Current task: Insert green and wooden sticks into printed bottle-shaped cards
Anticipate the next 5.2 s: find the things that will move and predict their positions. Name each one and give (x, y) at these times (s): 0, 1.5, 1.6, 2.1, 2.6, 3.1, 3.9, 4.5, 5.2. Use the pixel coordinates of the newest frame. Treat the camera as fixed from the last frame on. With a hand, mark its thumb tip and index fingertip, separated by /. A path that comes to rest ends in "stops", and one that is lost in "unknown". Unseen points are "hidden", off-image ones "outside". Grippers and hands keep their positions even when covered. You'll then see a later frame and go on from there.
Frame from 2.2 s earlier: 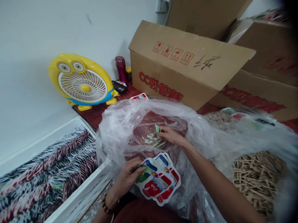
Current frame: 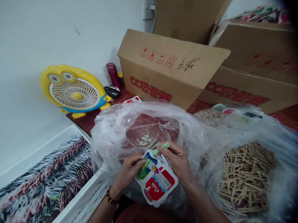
printed bottle-shaped card: (155, 178) (150, 175) (150, 177) (147, 177) (143, 178) (143, 177) (144, 178) (146, 180) (153, 183)
small bunch of green sticks: (161, 149) (153, 155) hidden hidden hidden hidden hidden hidden hidden
small bunch of green sticks: hidden (147, 140) (147, 140) (147, 140) (146, 138) (149, 134) (151, 145) (157, 138) (162, 157)
left hand: (145, 160)/(146, 165) (143, 161)/(145, 164) (143, 164)/(145, 168) (141, 164)/(143, 169) (137, 165)/(138, 171) (136, 165)/(138, 170) (139, 166)/(142, 170) (138, 163)/(140, 168) (145, 168)/(145, 176)
right hand: (160, 148)/(159, 150) (160, 158)/(156, 157) (159, 161)/(157, 162) (155, 155)/(151, 157) (150, 144)/(148, 145) (148, 131)/(150, 133) (156, 145)/(154, 145) (158, 138)/(159, 142) (163, 158)/(161, 160)

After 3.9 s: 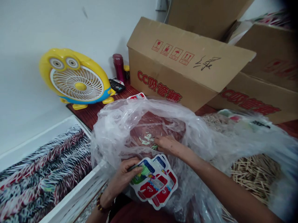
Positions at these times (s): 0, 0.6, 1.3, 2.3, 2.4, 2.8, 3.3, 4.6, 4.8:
printed bottle-shaped card: (148, 180) (150, 183) (157, 186) (167, 184) (171, 186) (189, 197) (219, 220) outside outside
small bunch of green sticks: (155, 145) (165, 140) (172, 161) (174, 160) (178, 163) hidden hidden hidden hidden
left hand: (143, 168)/(145, 171) (142, 163)/(144, 169) (150, 170)/(148, 177) (157, 166)/(159, 168) (160, 167)/(161, 170) (176, 174)/(176, 171) (210, 210)/(204, 194) outside outside
right hand: (160, 146)/(157, 145) (166, 140)/(166, 143) (171, 161)/(168, 163) (182, 158)/(173, 154) (184, 160)/(177, 158) (204, 178)/(192, 177) (236, 215)/(222, 209) outside outside

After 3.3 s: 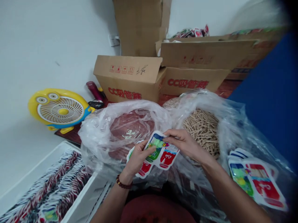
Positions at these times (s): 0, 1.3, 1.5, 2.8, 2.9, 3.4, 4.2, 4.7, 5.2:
printed bottle-shaped card: (162, 151) (192, 185) (191, 184) (174, 173) (175, 173) (173, 176) (169, 181) (170, 184) (170, 187)
left hand: (156, 147)/(157, 144) (188, 183)/(185, 177) (185, 180)/(184, 173) (171, 172)/(171, 167) (171, 172)/(171, 166) (168, 170)/(169, 170) (173, 174)/(167, 163) (176, 176)/(172, 178) (176, 180)/(170, 183)
right hand: (164, 141)/(161, 143) (191, 172)/(191, 171) (190, 170)/(191, 170) (176, 166)/(176, 164) (175, 166)/(175, 164) (174, 166)/(175, 167) (175, 168)/(176, 170) (176, 173)/(179, 177) (216, 141)/(212, 142)

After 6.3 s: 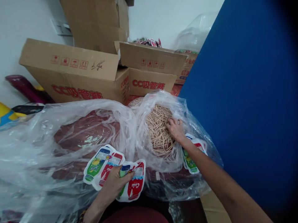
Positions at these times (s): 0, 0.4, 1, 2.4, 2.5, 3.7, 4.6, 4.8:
printed bottle-shaped card: (130, 181) (129, 180) (131, 182) (133, 183) (134, 184) (140, 185) (142, 188) (141, 184)
small bunch of wooden sticks: hidden hidden (161, 146) (164, 146) (163, 147) (171, 145) (158, 158) (157, 157)
left hand: (134, 173)/(130, 178) (134, 170)/(130, 176) (136, 172)/(133, 179) (136, 175)/(133, 180) (137, 175)/(134, 180) (143, 176)/(142, 179) (145, 179)/(144, 180) (145, 177)/(144, 177)
right hand: (169, 127)/(166, 126) (168, 128)/(166, 129) (160, 142)/(159, 141) (161, 146)/(160, 145) (161, 147)/(159, 148) (173, 140)/(173, 139) (158, 155)/(156, 153) (155, 158)/(151, 156)

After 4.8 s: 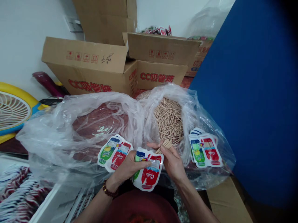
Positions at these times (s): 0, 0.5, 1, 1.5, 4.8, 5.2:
printed bottle-shaped card: (148, 169) (145, 162) (145, 156) (143, 155) (210, 160) (225, 150)
small bunch of wooden sticks: (164, 146) (150, 156) (151, 149) (149, 149) hidden hidden
stack of filled bottle-shaped cards: (205, 149) (205, 149) (205, 149) (205, 149) (212, 155) (229, 144)
left hand: (151, 163)/(151, 163) (150, 155)/(151, 158) (147, 155)/(146, 151) (148, 153)/(147, 151) (206, 161)/(198, 138) (223, 154)/(212, 126)
right hand: (162, 147)/(158, 145) (155, 152)/(149, 143) (150, 157)/(148, 148) (149, 154)/(148, 148) (214, 162)/(214, 150) (220, 153)/(229, 144)

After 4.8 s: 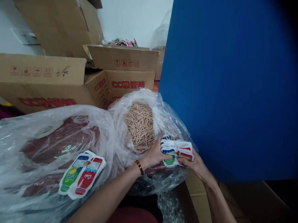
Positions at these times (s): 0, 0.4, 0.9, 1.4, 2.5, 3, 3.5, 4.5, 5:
printed bottle-shaped card: (177, 157) (185, 145) (186, 146) (181, 150) (180, 153) (167, 152) hidden hidden hidden
stack of filled bottle-shaped cards: (177, 151) (185, 139) (187, 141) (183, 146) (183, 147) (168, 147) (52, 175) hidden hidden
left hand: (173, 159)/(166, 138) (180, 149)/(171, 124) (182, 149)/(174, 132) (180, 151)/(172, 135) (178, 158)/(174, 139) (166, 158)/(164, 136) (41, 184)/(60, 168) unknown
right hand: (179, 157)/(181, 146) (182, 148)/(190, 138) (184, 147)/(186, 140) (181, 150)/(183, 143) (180, 157)/(180, 145) (169, 155)/(169, 146) (117, 160)/(101, 152) outside outside

